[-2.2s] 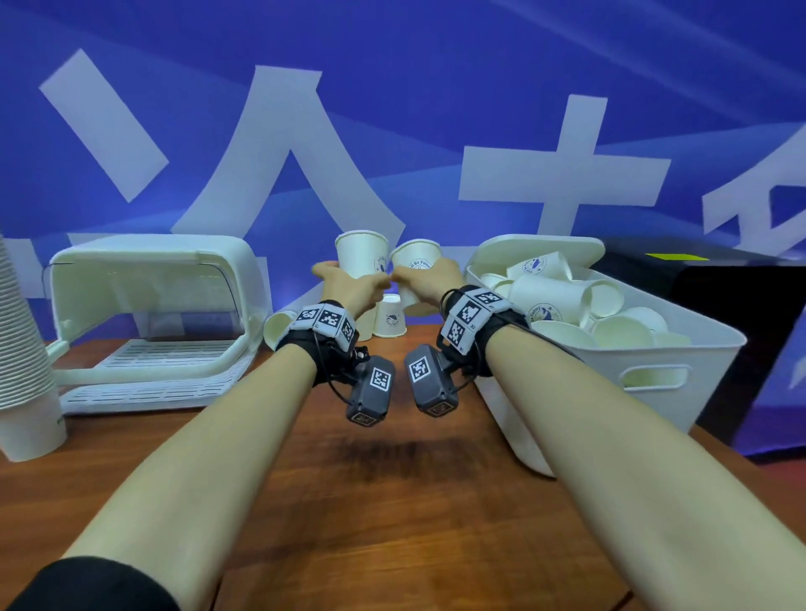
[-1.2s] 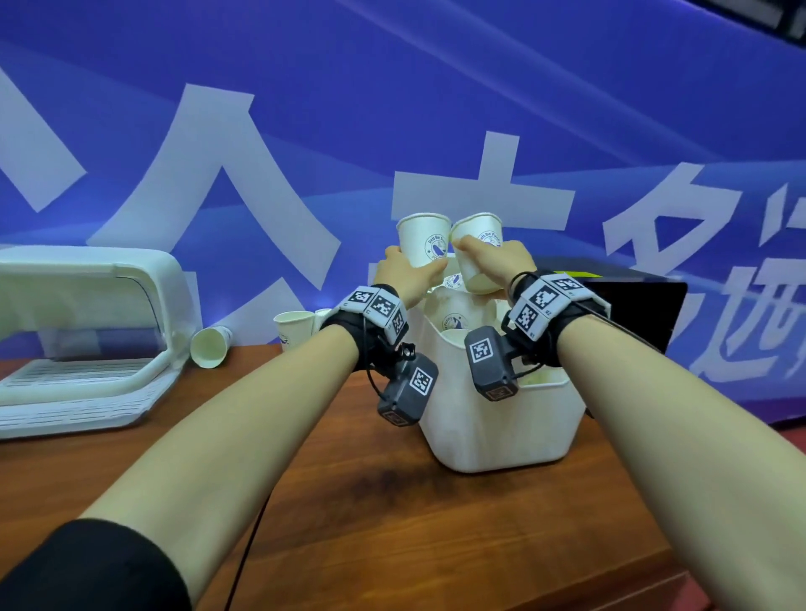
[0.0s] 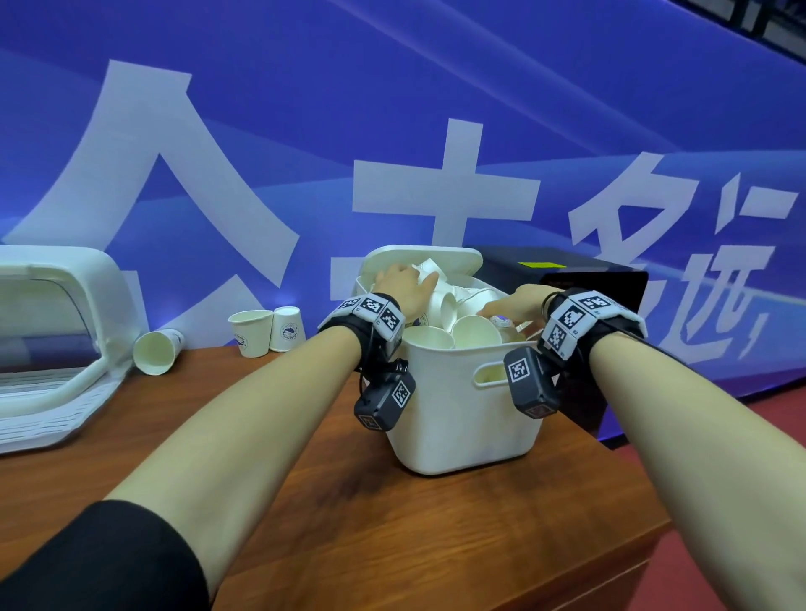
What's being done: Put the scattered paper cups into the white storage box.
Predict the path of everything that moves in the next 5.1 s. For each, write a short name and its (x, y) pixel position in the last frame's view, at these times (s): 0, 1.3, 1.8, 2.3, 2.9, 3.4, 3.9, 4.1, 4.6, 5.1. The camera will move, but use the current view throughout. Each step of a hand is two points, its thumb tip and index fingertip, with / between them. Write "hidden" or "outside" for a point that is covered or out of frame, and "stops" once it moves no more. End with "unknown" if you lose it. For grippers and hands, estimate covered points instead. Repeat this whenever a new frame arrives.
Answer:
white paper cup: (252, 333) (252, 333) (252, 333) (252, 333) (252, 333) (249, 329) (245, 331) (244, 331) (237, 331) (226, 290)
white paper cup: (287, 329) (287, 329) (287, 329) (287, 329) (287, 329) (282, 325) (275, 327) (275, 330) (270, 333) (267, 295)
left hand: (429, 272)/(416, 293) (395, 278)/(400, 280) (289, 280)/(299, 283) (233, 311)/(241, 311) (239, 327)/(216, 324) (248, 332)/(230, 322) (255, 336)/(237, 332) (260, 334)/(240, 331) (253, 323)/(244, 337) (238, 268)/(238, 296)
right hand: (480, 319)/(500, 318) (416, 270)/(428, 280) (349, 278)/(356, 291) (284, 304)/(289, 311) (272, 317)/(295, 321) (267, 324)/(302, 306) (270, 332)/(294, 318) (264, 331)/(288, 320) (248, 325)/(271, 326) (243, 277)/(268, 282)

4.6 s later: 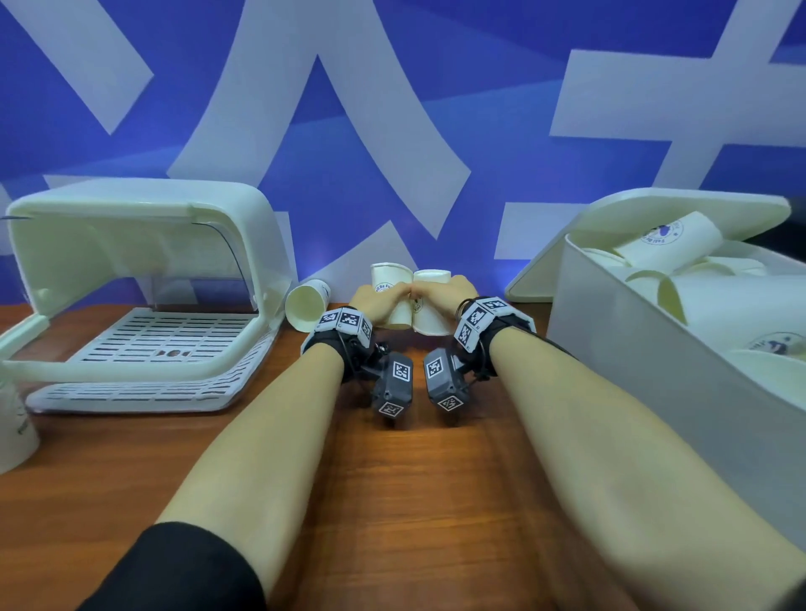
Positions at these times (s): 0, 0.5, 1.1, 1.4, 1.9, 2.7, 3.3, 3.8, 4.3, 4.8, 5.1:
white paper cup: (392, 294) (396, 247) (537, 186) (678, 171) outside (782, 252) stops
white paper cup: (432, 301) (453, 260) (664, 200) outside outside outside outside stops
left hand: (410, 285)/(395, 299) (414, 218)/(404, 253) (621, 149)/(535, 183) (766, 183)/(631, 157) outside outside/(781, 239) (797, 223)/(747, 246) (622, 177)/(612, 217) (412, 233)/(407, 255) (315, 265)/(299, 285) (317, 275)/(307, 294)
right hand: (407, 288)/(429, 289) (422, 232)/(446, 237) (612, 147)/(639, 173) outside outside outside outside (720, 162)/(724, 185) (448, 219)/(474, 241) (352, 272)/(367, 285) (343, 284)/(354, 293)

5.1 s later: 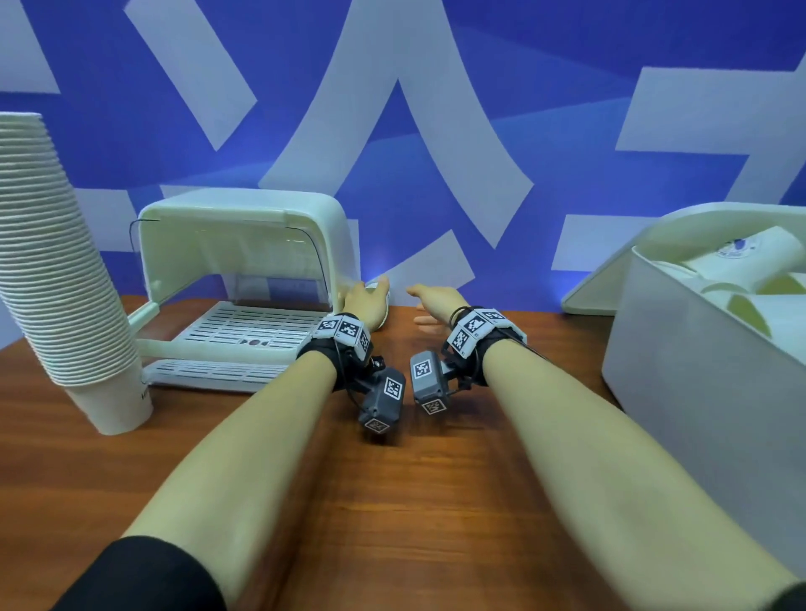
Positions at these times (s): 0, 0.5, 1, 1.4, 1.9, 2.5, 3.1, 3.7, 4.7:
white paper cup: (379, 302) (388, 300) (420, 297) (447, 300) (530, 266) outside outside outside hidden
left hand: (383, 278)/(371, 295) (386, 283)/(380, 290) (402, 317)/(410, 293) (449, 303)/(435, 294) (526, 264)/(514, 253) (774, 184)/(732, 179) outside outside (739, 206)/(705, 180)
right hand: (408, 287)/(415, 296) (396, 286)/(394, 298) (427, 273)/(419, 295) (434, 288)/(437, 304) (500, 252)/(510, 266) (729, 161)/(721, 194) outside outside outside

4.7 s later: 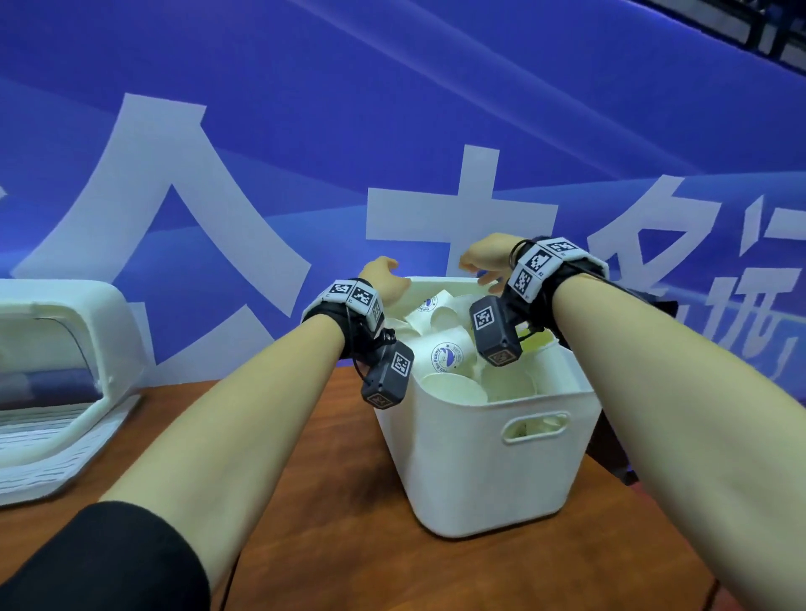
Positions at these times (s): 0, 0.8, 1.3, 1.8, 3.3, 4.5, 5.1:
white storage box lid: (435, 290) (413, 287) (444, 275) (471, 281) (463, 330) (474, 338) (468, 342)
left hand: (407, 279)/(395, 263) (400, 273)/(402, 274) (419, 251)/(425, 249) (446, 267)/(455, 264) (472, 332)/(443, 319) (468, 343)/(421, 323) (461, 345)/(427, 329)
right hand: (464, 264)/(468, 272) (438, 270)/(438, 272) (481, 254)/(474, 245) (507, 272)/(511, 266) (473, 341)/(496, 330) (488, 342)/(525, 324) (492, 341)/(536, 339)

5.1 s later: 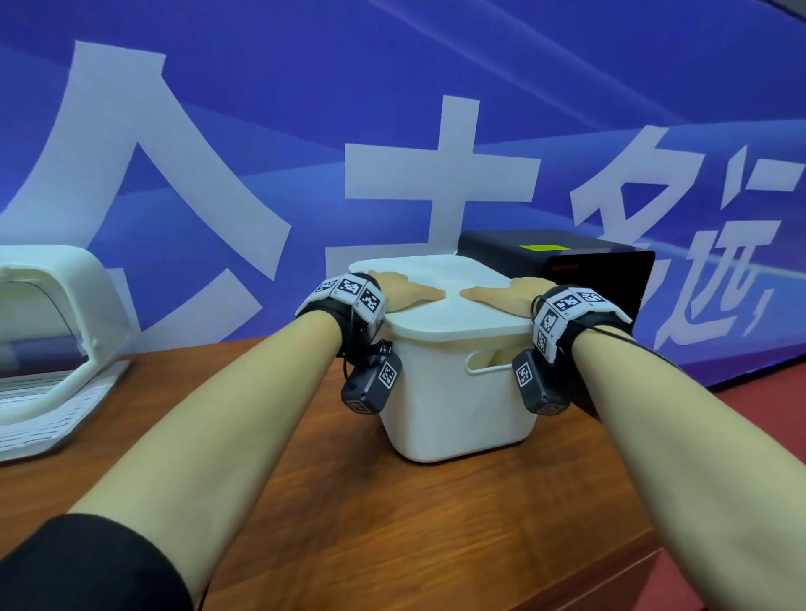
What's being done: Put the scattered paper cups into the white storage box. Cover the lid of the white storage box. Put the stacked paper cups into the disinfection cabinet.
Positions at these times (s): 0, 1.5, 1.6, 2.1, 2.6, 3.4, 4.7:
white storage box lid: (447, 294) (355, 267) (356, 267) (353, 270) (310, 269) stops
white storage box: (460, 382) (367, 341) (364, 340) (363, 339) (342, 335) stops
left hand: (439, 296)/(408, 284) (370, 279)/(338, 279) (376, 275)/(340, 277) (328, 273)/(318, 278) (286, 262)/(291, 261) outside outside
right hand: (470, 291)/(514, 290) (373, 276)/(412, 277) (368, 275)/(407, 279) (365, 272)/(403, 274) (322, 254)/(340, 258) outside/(3, 289) outside

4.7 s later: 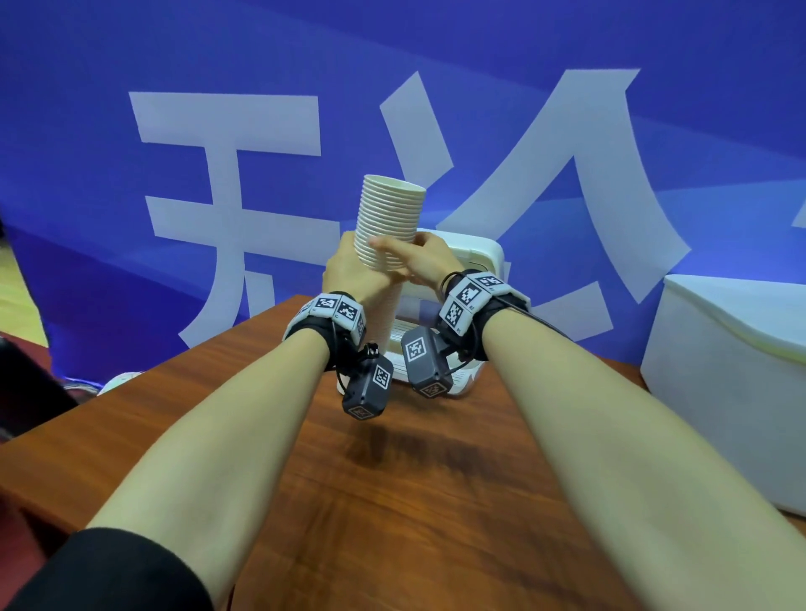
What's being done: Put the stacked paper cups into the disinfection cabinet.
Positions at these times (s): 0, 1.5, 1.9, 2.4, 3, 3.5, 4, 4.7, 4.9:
tall stack of paper cups: (382, 277) (443, 302) (439, 302) (434, 318) (394, 312) (398, 310) (399, 308) (408, 308) (415, 311)
short stack of paper cups: hidden hidden hidden (480, 181) (517, 213) (463, 306) (451, 336) (458, 332) (458, 332)
left hand: (408, 263)/(376, 244) (481, 243)/(459, 234) (469, 236)/(442, 219) (480, 235)/(447, 223) (424, 217)/(389, 197) (431, 229)/(391, 211) (431, 238)/(397, 232) (446, 262)/(415, 254) (441, 267)/(428, 269)
right hand: (366, 241)/(384, 242) (436, 229)/(450, 217) (427, 230)/(441, 221) (449, 175)/(464, 174) (494, 196)/(522, 193) (439, 296)/(467, 286) (424, 335)/(476, 322) (449, 222)/(463, 233) (396, 254)/(409, 240)

